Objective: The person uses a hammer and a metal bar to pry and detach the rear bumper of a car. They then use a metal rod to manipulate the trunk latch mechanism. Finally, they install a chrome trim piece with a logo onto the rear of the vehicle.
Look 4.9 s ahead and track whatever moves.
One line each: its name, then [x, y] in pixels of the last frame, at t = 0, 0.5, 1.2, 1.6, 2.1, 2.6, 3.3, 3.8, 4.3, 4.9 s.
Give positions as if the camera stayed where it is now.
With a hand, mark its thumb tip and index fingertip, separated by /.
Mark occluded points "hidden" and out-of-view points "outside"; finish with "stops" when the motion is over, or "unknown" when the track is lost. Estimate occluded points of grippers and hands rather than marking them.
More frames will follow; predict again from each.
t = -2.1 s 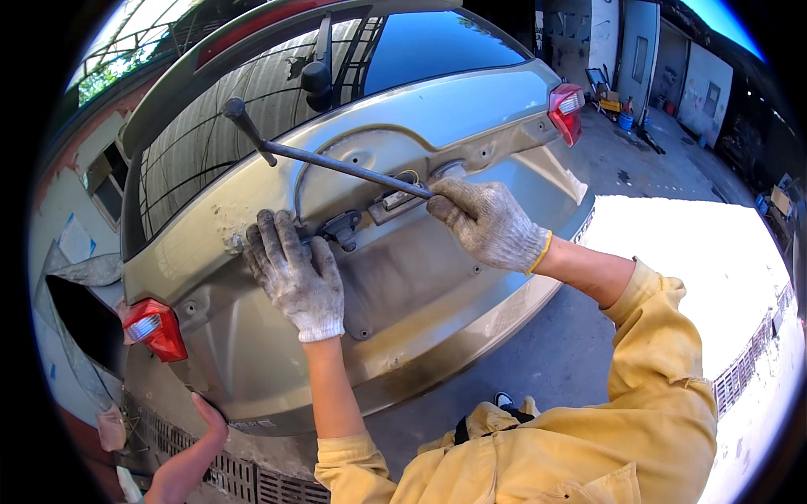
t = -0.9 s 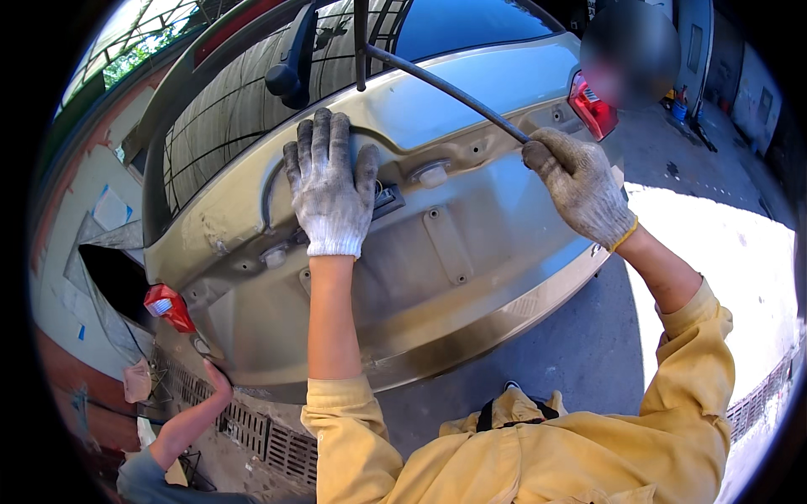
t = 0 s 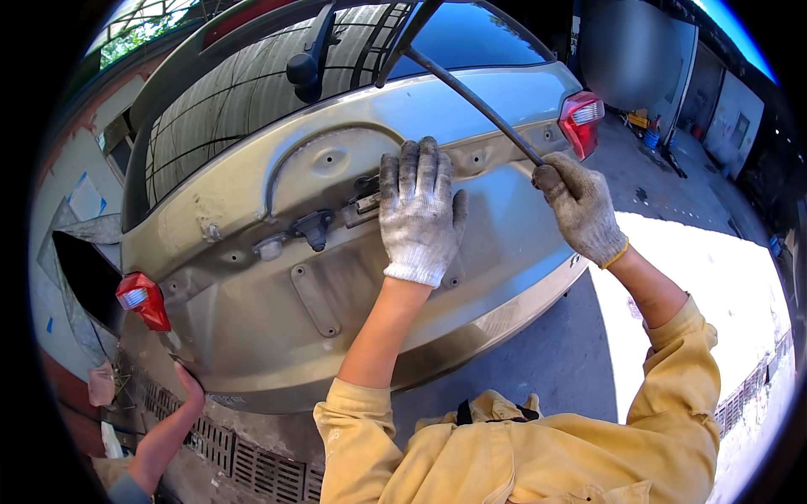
T-shaped metal pick hammer: [459, 87] [453, 107] [448, 95] [529, 196] [557, 231] [595, 228] [550, 221] [586, 280] [631, 300] [499, 268]
left hand: [458, 194]/[445, 156] [443, 176]/[421, 141] [267, 182]/[234, 164] [238, 225]/[203, 212] [313, 142]/[268, 114] [471, 130]/[431, 82] [247, 184]/[214, 158] [479, 111]/[459, 65] [507, 130]/[501, 88] [294, 170]/[270, 117]
right hand: [533, 175]/[535, 176] [529, 186]/[532, 179] [508, 179]/[508, 189] [535, 269]/[524, 278] [556, 292]/[543, 299] [583, 285]/[570, 296] [538, 284]/[523, 291] [527, 338]/[509, 335] [562, 354]/[544, 353] [441, 358]/[431, 351]

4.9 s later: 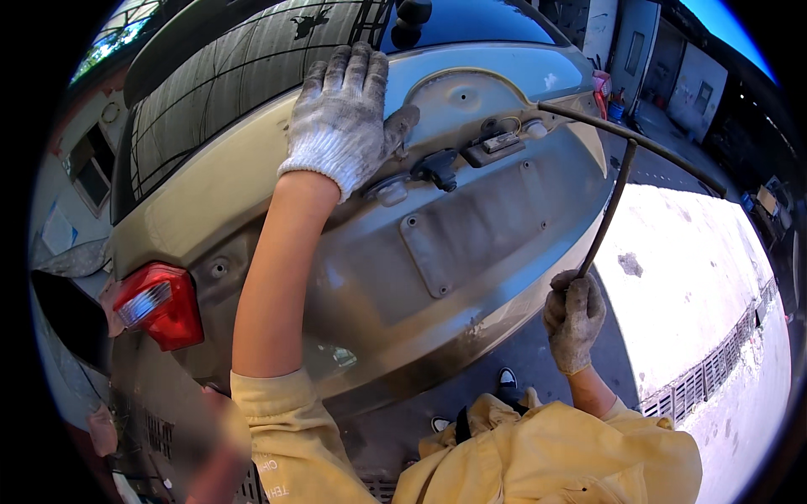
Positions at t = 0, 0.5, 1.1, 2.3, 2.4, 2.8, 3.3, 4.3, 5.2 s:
T-shaped metal pick hammer: [617, 193] [531, 95] [423, 113] [407, 154] [420, 160] [424, 148] [405, 156] [443, 114] [417, 112]
left hand: [412, 106]/[379, 48] [343, 150]/[312, 94] [313, 176]/[272, 130] unknown
right hand: [582, 279]/[557, 283] [547, 229]/[530, 229] [505, 216]/[503, 212] [499, 241]/[500, 232] [498, 246]/[499, 233] [497, 245]/[498, 238] [500, 233]/[502, 220] [516, 219]/[517, 212] [511, 215]/[514, 211]

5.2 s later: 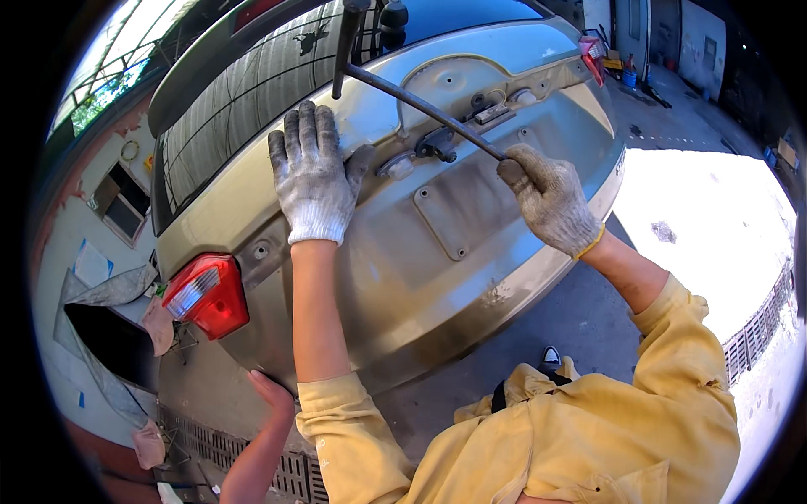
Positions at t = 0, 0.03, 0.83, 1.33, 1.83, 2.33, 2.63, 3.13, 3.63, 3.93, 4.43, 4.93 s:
T-shaped metal pick hammer: [409, 98] [410, 94] [461, 95] [402, 144] [410, 119] [393, 124] [392, 138] [423, 113] [429, 68] [418, 76] [372, 110] [386, 116]
left hand: [366, 144]/[325, 106] [366, 146]/[325, 108] [363, 130]/[314, 104] [316, 184]/[261, 169] [315, 183]/[260, 170] [313, 179]/[258, 167] [312, 180]/[256, 168] [315, 180]/[262, 165] [389, 135]/[338, 103] [431, 174]/[399, 124] stops
right hand: [505, 171]/[508, 167] [506, 170]/[509, 166] [516, 180]/[513, 186] [492, 197]/[493, 187] [490, 189]/[492, 182] [485, 177]/[484, 172] [488, 181]/[489, 174] [496, 188]/[495, 178] [498, 164]/[498, 159] [493, 151]/[492, 142] [475, 151]/[474, 140] [482, 168]/[483, 162]

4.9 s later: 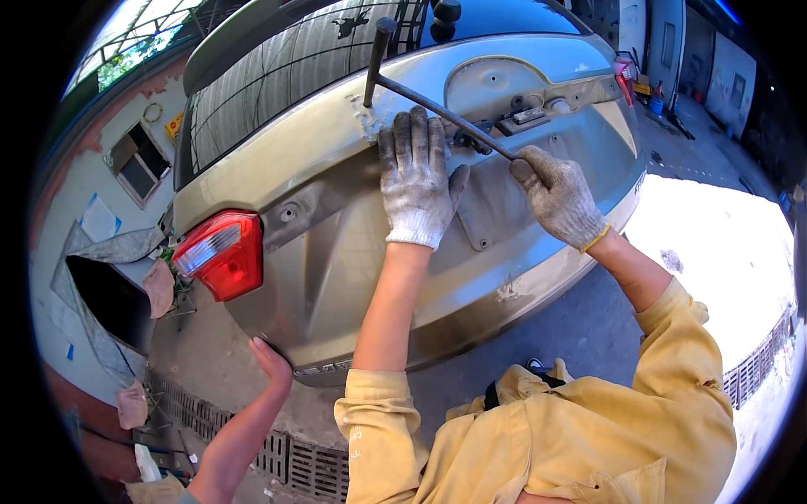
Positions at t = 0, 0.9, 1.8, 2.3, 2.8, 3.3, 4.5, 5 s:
T-shaped metal pick hammer: [432, 106] [449, 132] [441, 237] [446, 231] [456, 228] [503, 245] [531, 190] [522, 177]
left hand: [462, 170]/[437, 120] [377, 182]/[350, 150] [376, 190]/[365, 162] [374, 190]/[362, 164] [376, 192]/[362, 167] [410, 138]/[373, 107] [393, 162]/[392, 132] [411, 153]/[394, 118]
right hand: [515, 168]/[518, 163] [524, 190]/[527, 187] [518, 229]/[523, 219] [511, 217]/[510, 210] [511, 221]/[512, 214] [539, 275]/[540, 270] [537, 227]/[536, 226] [539, 240]/[537, 239]

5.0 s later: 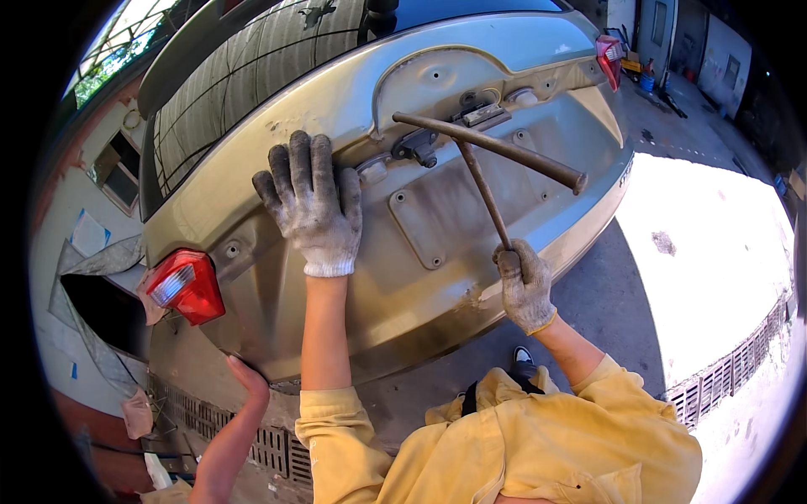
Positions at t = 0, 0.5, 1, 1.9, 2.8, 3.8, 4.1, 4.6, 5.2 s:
T-shaped metal pick hammer: [479, 180] [471, 201] [533, 242] [583, 204] [608, 194] [600, 273] [599, 268] [566, 305] [503, 263]
champagne car tailgate: [467, 159] [467, 159] [467, 159] [467, 159] [467, 159] [388, 184] [398, 174] [445, 145] outside
left hand: [347, 167]/[322, 133] [368, 143]/[330, 106] [433, 108]/[401, 65] [503, 132]/[485, 93] [376, 123]/[348, 129] [465, 338]/[476, 320] [467, 337]/[480, 315] [515, 361]/[514, 345] [582, 356]/[577, 339]
right hand: [499, 252]/[498, 249] [496, 254]/[495, 250] [553, 283]/[546, 284] [608, 233]/[595, 246] [629, 224]/[618, 236] [603, 277]/[611, 277] [599, 284]/[609, 284] [571, 326]/[580, 324] [534, 313]/[534, 314]

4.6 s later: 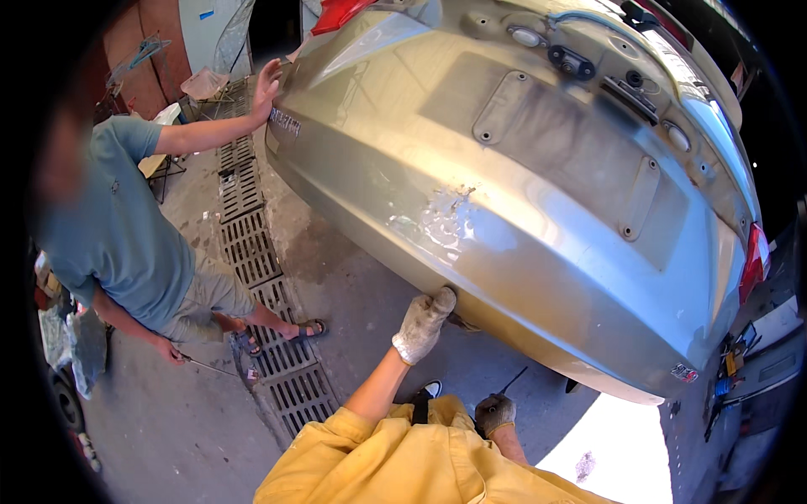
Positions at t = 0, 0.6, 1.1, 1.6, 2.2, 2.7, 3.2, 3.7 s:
T-shaped metal pick hammer: [512, 382] [522, 294] [525, 221] [479, 153] stops
chrome trim piece with logo: hidden [610, 85] [610, 85] [610, 85] [599, 83] [612, 78] [639, 167] [467, 317]
left hand: [446, 294]/[459, 303] [486, 361]/[501, 351] [468, 310]/[474, 311] [510, 248]/[514, 259] [509, 249]/[513, 261] [492, 258]/[496, 266] [502, 304]/[513, 312] [421, 340]/[477, 293]
right hand: [495, 393]/[501, 400] [497, 322]/[496, 325] [524, 237]/[526, 241] [569, 128]/[566, 117] [607, 90]/[607, 80] [651, 86]/[655, 79] [708, 289]/[716, 289] [589, 403]/[597, 403]

